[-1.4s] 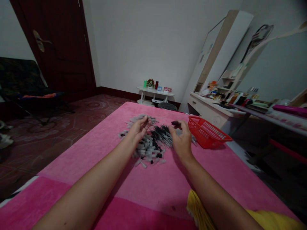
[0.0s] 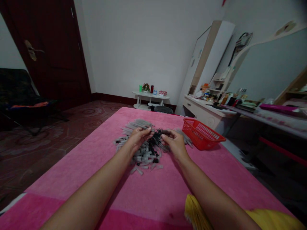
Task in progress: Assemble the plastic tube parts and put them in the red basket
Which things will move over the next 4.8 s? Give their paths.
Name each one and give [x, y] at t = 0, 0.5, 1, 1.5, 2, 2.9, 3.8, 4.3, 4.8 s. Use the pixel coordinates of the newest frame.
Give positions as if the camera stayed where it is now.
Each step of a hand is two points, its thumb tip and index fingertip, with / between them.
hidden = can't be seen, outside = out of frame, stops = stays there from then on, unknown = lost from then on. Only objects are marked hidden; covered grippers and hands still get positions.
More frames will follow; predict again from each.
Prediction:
translucent pen tube: [150, 133] [153, 134] [154, 133] [154, 134] [154, 133] [154, 133] [154, 134] [150, 120] [157, 129]
left hand: [152, 129]/[151, 129] [155, 131]/[155, 131] [157, 132]/[155, 132] [158, 132]/[156, 131] [158, 132]/[156, 132] [158, 133]/[156, 132] [159, 134]/[156, 133] [150, 127]/[152, 125] [154, 131]/[153, 137]
right hand: [162, 135]/[162, 133] [160, 136]/[162, 134] [162, 136]/[161, 135] [162, 133]/[164, 135] [163, 133]/[164, 139] [161, 135]/[163, 139] [160, 135]/[160, 140] [162, 170]/[164, 165] [176, 135]/[175, 134]

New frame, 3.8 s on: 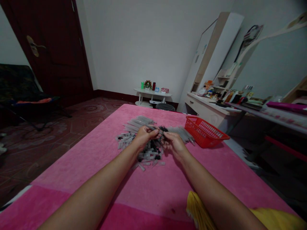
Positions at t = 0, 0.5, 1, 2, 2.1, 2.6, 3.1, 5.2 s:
translucent pen tube: [156, 130] [152, 117] [159, 126] [167, 131] [166, 131] [166, 134] [167, 129] hidden
left hand: [161, 131]/[158, 130] [153, 124]/[154, 121] [156, 127]/[155, 134] [160, 131]/[158, 138] [160, 132]/[158, 138] [159, 134]/[160, 132] [161, 129]/[162, 131] [138, 116]/[138, 118]
right hand: [163, 132]/[162, 137] [164, 167]/[166, 161] [179, 132]/[178, 131] [175, 131]/[172, 129] [174, 132]/[172, 131] [172, 136]/[174, 134] [174, 128]/[174, 128] unknown

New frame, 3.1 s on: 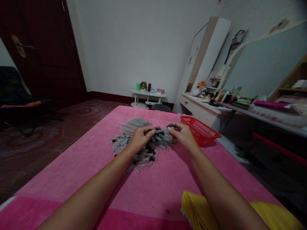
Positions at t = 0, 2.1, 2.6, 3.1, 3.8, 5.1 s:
large bunch of translucent tubes: hidden hidden hidden [175, 130] [174, 119] hidden
left hand: [155, 130]/[157, 132] [132, 117]/[133, 119] [118, 117]/[119, 118] [117, 121]/[119, 122] [117, 121]/[118, 123] [116, 123]/[118, 123]

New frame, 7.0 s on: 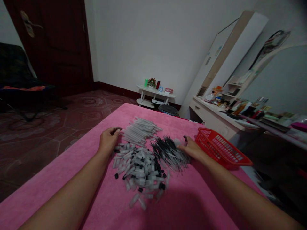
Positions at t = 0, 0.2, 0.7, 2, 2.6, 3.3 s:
small bunch of translucent tubes: [181, 148] [183, 148] [187, 152] [125, 128] [125, 134] [127, 135]
left hand: [121, 130]/[122, 129] [121, 130]/[122, 129] [122, 130]/[122, 129] [120, 124]/[123, 123] [120, 126]/[124, 124] [123, 127]/[128, 130]
right hand: [178, 146]/[184, 137] [180, 149]/[185, 138] [184, 155]/[183, 138] [126, 135]/[129, 127] [119, 141]/[127, 131] [131, 140]/[127, 129]

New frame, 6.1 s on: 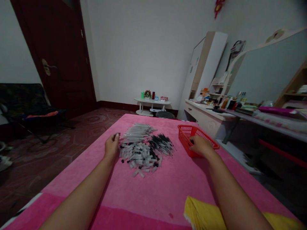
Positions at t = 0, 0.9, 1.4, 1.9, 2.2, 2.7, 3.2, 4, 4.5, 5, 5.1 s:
translucent pen tube: hidden hidden hidden [143, 137] [141, 138] [146, 139] [132, 134] [139, 139] [147, 141] [150, 142] [150, 143]
left hand: [119, 135]/[121, 134] [132, 142]/[134, 139] [136, 140]/[139, 137] [140, 140]/[145, 138] [139, 140]/[143, 138] [143, 142]/[148, 140] [134, 135]/[135, 132] [139, 140]/[142, 137] [145, 143]/[149, 140] [145, 145]/[151, 142] [145, 145]/[151, 142]
right hand: [193, 147]/[189, 146] [164, 152]/[166, 151] [164, 154]/[165, 151] [168, 146]/[165, 144] [168, 144]/[165, 143] [165, 143]/[162, 143] [162, 144]/[161, 144] [158, 158]/[160, 157] [160, 148]/[158, 146] [159, 146]/[158, 144] [158, 146]/[158, 144]

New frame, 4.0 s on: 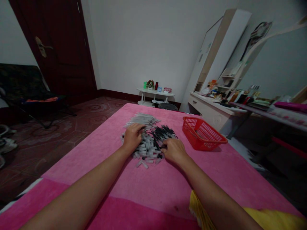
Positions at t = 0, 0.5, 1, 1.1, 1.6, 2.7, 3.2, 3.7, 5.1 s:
translucent pen tube: [143, 129] [152, 132] [155, 133] [155, 134] [158, 136] [160, 137] [159, 137] [159, 137] [138, 120]
left hand: [143, 130]/[147, 127] [149, 134]/[154, 131] [149, 135]/[155, 133] [150, 136]/[156, 133] [152, 137]/[158, 135] [153, 138]/[158, 137] [153, 138]/[158, 136] [153, 137]/[158, 136] [144, 121]/[141, 120]
right hand: [163, 149]/[164, 149] [165, 139]/[164, 138] [164, 137]/[164, 135] [164, 138]/[163, 135] [165, 136]/[163, 137] [165, 134]/[166, 143] [162, 137]/[164, 141] [162, 137]/[164, 141] [168, 150]/[163, 150]

